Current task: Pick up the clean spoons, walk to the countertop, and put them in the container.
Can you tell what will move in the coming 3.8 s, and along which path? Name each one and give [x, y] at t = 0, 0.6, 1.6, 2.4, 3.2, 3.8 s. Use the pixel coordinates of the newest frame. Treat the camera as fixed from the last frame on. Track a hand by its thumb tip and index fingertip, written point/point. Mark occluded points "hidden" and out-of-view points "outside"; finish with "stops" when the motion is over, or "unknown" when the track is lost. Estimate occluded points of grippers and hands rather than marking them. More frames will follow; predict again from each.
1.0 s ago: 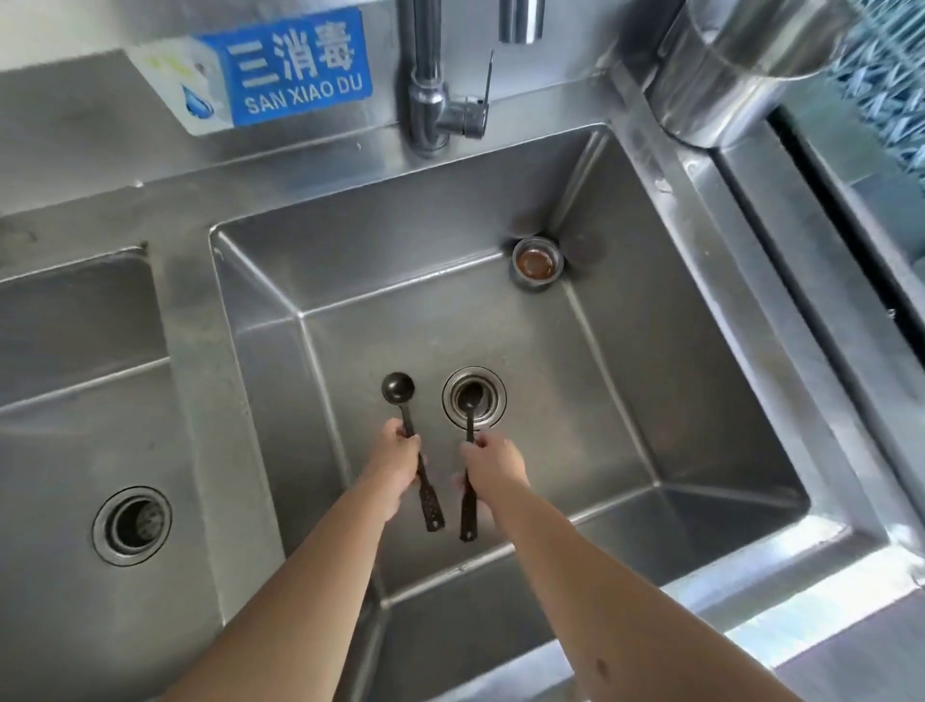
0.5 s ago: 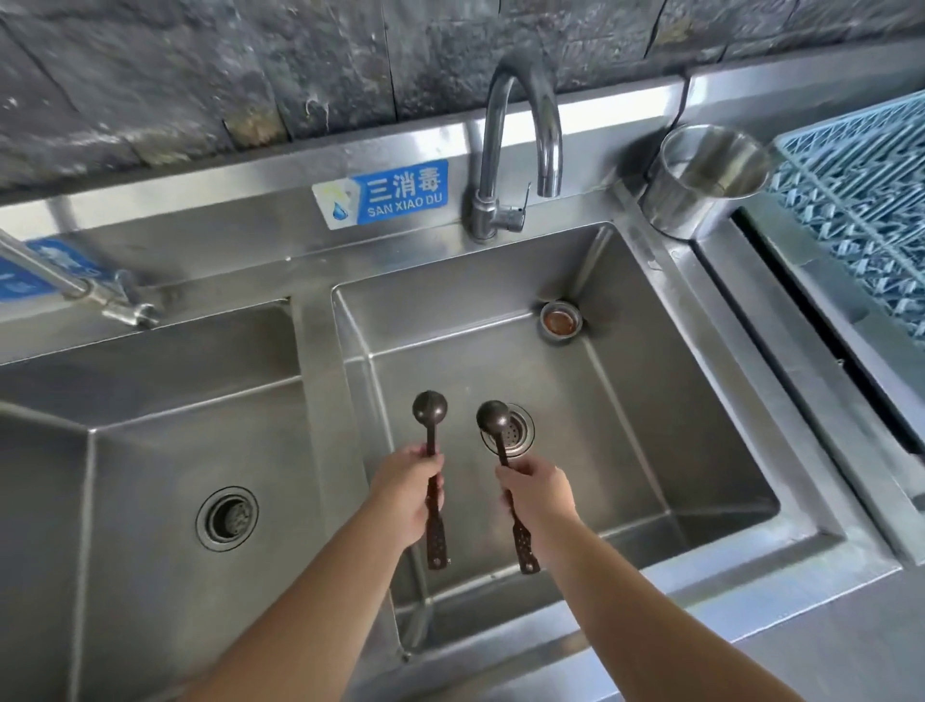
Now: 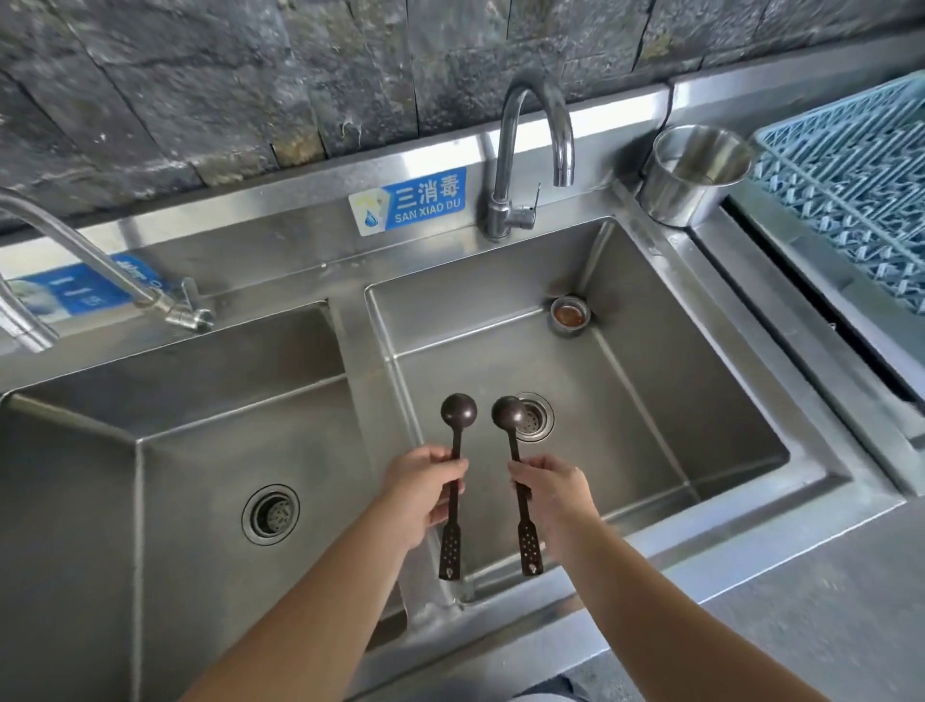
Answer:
dark brown long-handled spoon: [454, 486] outside hidden hidden hidden hidden
dark brown long-handled spoon: [519, 485] outside hidden hidden hidden hidden
left hand: [467, 465]/[464, 460] outside unknown
right hand: [507, 470]/[513, 474] outside unknown

